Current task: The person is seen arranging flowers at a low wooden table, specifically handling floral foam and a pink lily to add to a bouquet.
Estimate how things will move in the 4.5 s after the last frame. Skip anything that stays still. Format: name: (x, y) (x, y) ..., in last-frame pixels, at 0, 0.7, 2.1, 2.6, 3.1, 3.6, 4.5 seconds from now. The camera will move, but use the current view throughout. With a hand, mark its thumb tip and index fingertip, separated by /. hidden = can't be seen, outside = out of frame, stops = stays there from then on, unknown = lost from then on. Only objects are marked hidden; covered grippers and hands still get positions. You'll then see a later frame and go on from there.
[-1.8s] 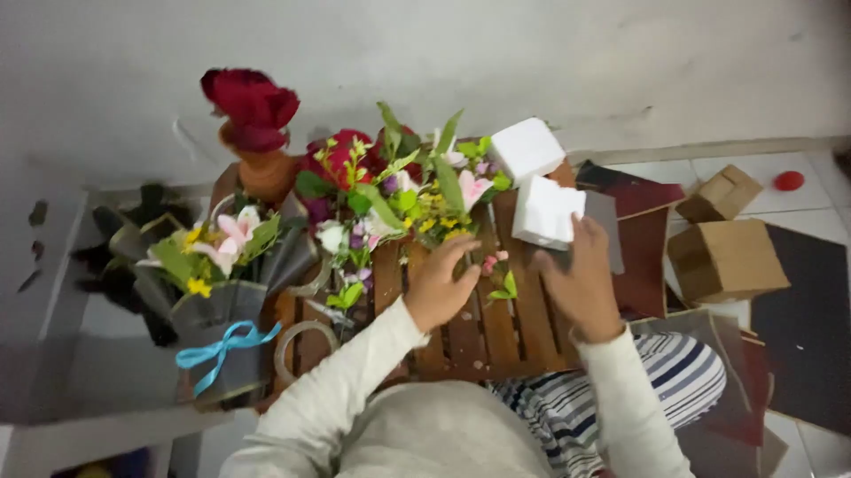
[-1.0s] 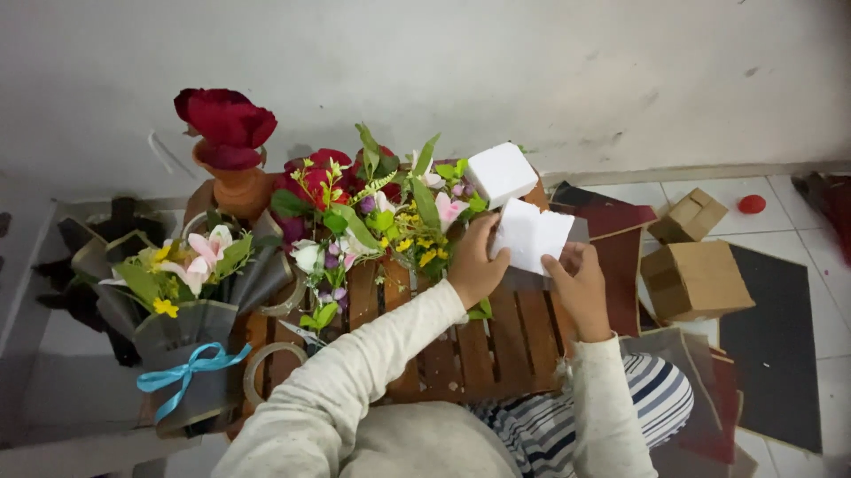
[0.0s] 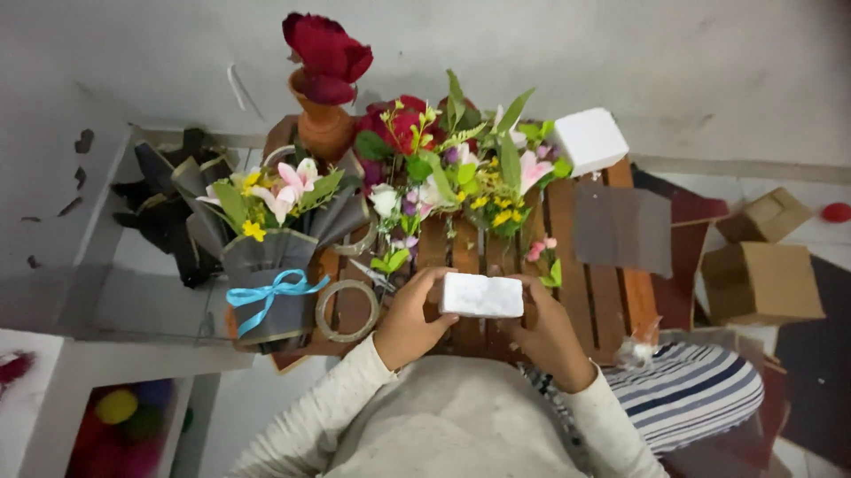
pale pink lily sprig with fern: (465, 159) (465, 159) (465, 159) (490, 160) (469, 173) stops
left hand: (455, 312)/(457, 269) (475, 335)/(484, 275) (435, 255)/(431, 238) (444, 255)/(438, 238) (435, 248)/(425, 229) (432, 266)/(423, 255) (475, 341)/(468, 279)
right hand: (496, 320)/(504, 278) (489, 335)/(488, 278) (486, 222)/(482, 209) (506, 218)/(508, 215) (496, 258)/(493, 254) (500, 312)/(486, 259) (519, 247)/(511, 236)

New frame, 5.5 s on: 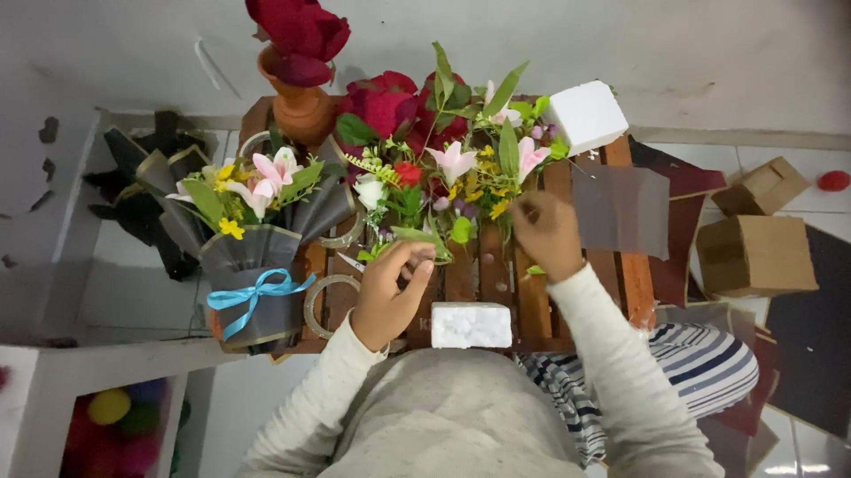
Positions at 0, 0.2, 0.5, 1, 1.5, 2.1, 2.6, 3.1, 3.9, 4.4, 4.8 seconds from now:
pink lily stem with dark green leaves: (529, 158) (528, 159) (525, 151) (563, 150) (470, 243) (453, 275) (469, 297) (463, 294) (460, 293) (464, 285) (449, 297)
left hand: (428, 259)/(436, 247) (444, 255)/(449, 241) (450, 251)/(457, 239) (453, 247)/(460, 234) (483, 266)/(479, 232) (426, 259)/(444, 258) (433, 273)/(448, 277) (423, 268)/(441, 274) (433, 265)/(448, 267) stops
right hand: (511, 207)/(510, 207) (516, 201)/(518, 201) (516, 196)/(520, 193) (534, 188)/(538, 179) (469, 271)/(478, 235) (501, 281)/(481, 266) (479, 288)/(473, 295) (532, 284)/(534, 262) (483, 283)/(478, 284) (495, 267)/(495, 241) (465, 278)/(466, 275)

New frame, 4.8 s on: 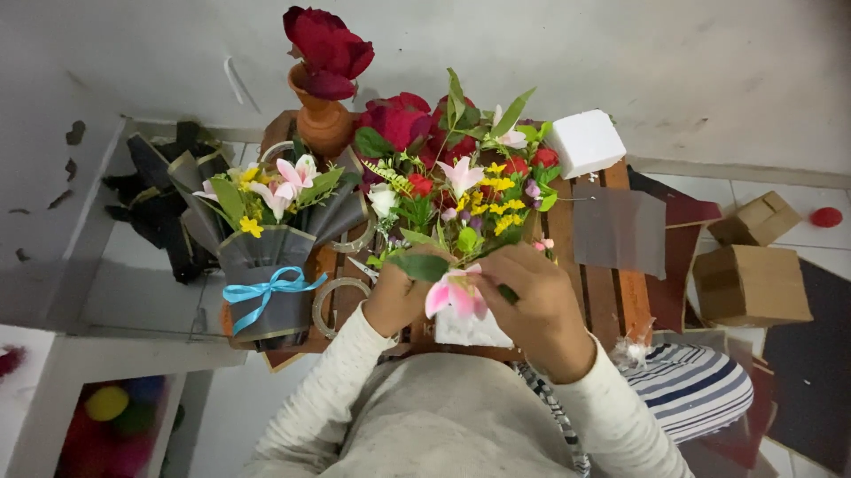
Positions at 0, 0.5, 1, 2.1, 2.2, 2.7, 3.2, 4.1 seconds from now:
pink lily stem with dark green leaves: (457, 289) (461, 280) (456, 293) (474, 294) (475, 295) (482, 307) (495, 281) (490, 275)
left hand: (441, 261)/(455, 263) (434, 268)/(453, 271) (450, 268)/(466, 263) (451, 278)/(473, 272) (448, 279)/(465, 279) (453, 280)/(477, 280) (445, 284)/(469, 278) (444, 293)/(444, 309)
right hand: (473, 274)/(474, 271) (502, 269)/(488, 250) (478, 281)/(479, 278) (497, 273)/(496, 265) (496, 277)/(496, 259) (483, 268)/(477, 265) (467, 316)/(492, 276) (506, 304)/(509, 288)

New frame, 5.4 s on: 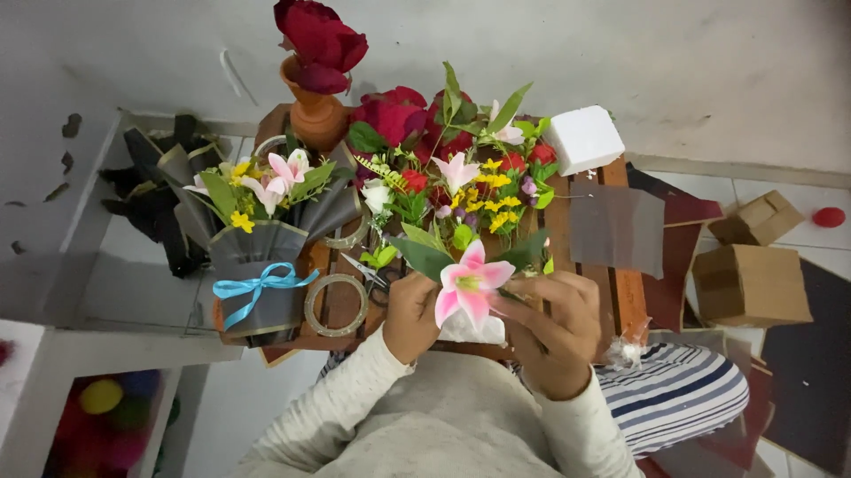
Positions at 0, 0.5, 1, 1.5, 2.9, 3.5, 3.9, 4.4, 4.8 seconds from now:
pink lily stem with dark green leaves: (471, 283) (459, 284) (463, 296) (458, 308) (462, 234) (461, 228) stops
left hand: (450, 286)/(440, 306) (434, 294)/(446, 302) (447, 296)/(451, 311) (458, 307)/(437, 322) (443, 273)/(455, 284) (448, 276)/(449, 285) (446, 276)/(435, 283) (448, 273)/(447, 277) (450, 277)/(450, 278)
right hand: (499, 296)/(492, 298) (532, 332)/(507, 306) (502, 331)/(493, 317) (483, 320)/(486, 309) (491, 264)/(476, 245) (502, 270)/(504, 259) (482, 283)/(480, 290) (477, 302)/(471, 309) (479, 301)/(473, 296)

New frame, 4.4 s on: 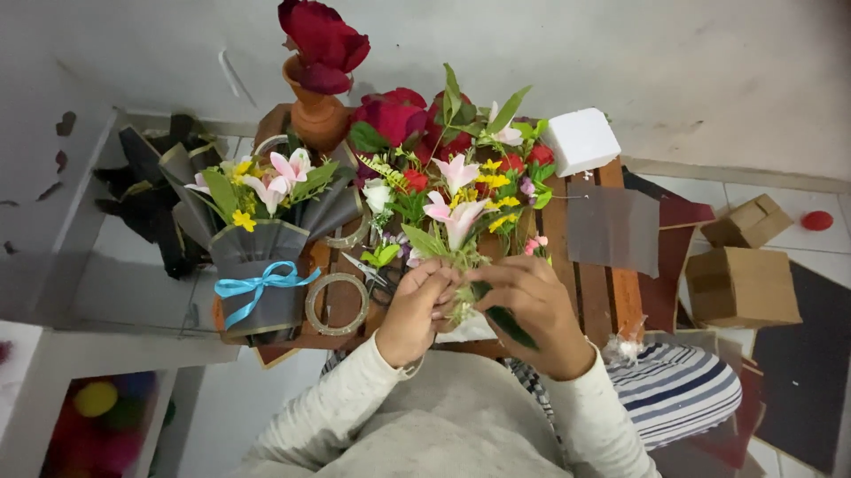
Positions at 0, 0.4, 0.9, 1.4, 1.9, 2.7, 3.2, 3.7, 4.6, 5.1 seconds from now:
pink lily stem with dark green leaves: (456, 223) (462, 223) (471, 228) (480, 236) (489, 244) (472, 235) (484, 239) (485, 248) (447, 245) (458, 275)
left hand: (452, 271)/(450, 275) (454, 276)/(454, 276) (456, 277)/(468, 291) (466, 282)/(482, 289) (468, 284)/(483, 294) (468, 289)/(481, 296) (476, 292)/(493, 297) (489, 309)/(497, 321) (450, 282)/(467, 278) (427, 283)/(431, 318)
right hand: (483, 299)/(477, 305) (485, 298)/(479, 293) (494, 282)/(465, 284) (481, 274)/(486, 269) (487, 278)/(484, 278) (484, 283)/(487, 263) (488, 285)/(483, 274) (489, 301)/(497, 288) (590, 296)/(590, 296) (523, 284)/(497, 273)

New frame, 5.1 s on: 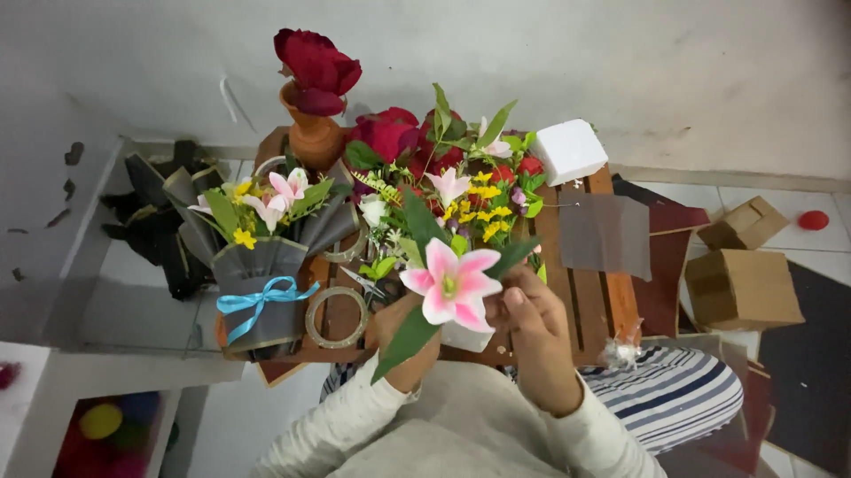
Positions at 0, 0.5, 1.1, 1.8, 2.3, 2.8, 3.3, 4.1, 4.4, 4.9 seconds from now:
pink lily stem with dark green leaves: (451, 284) (470, 301) (483, 317) (475, 334) (462, 319) (468, 312) (463, 325) (460, 314) (461, 309) (465, 318)
left hand: (423, 294)/(428, 328) (461, 315)/(457, 329) (449, 319)/(447, 340) (428, 329)/(429, 344) (422, 304)/(445, 301) (429, 295)/(448, 299) (435, 302)/(454, 308) (442, 302)/(447, 304) (411, 330)/(445, 299) (436, 324)/(463, 296)
right hand: (510, 289)/(486, 280) (549, 276)/(556, 270) (509, 281)/(500, 286) (515, 296)/(493, 283) (510, 287)/(505, 284) (501, 267)/(480, 264) (470, 282)/(466, 275) (480, 308)/(459, 290) (481, 289)/(482, 289) (452, 311)/(458, 298)

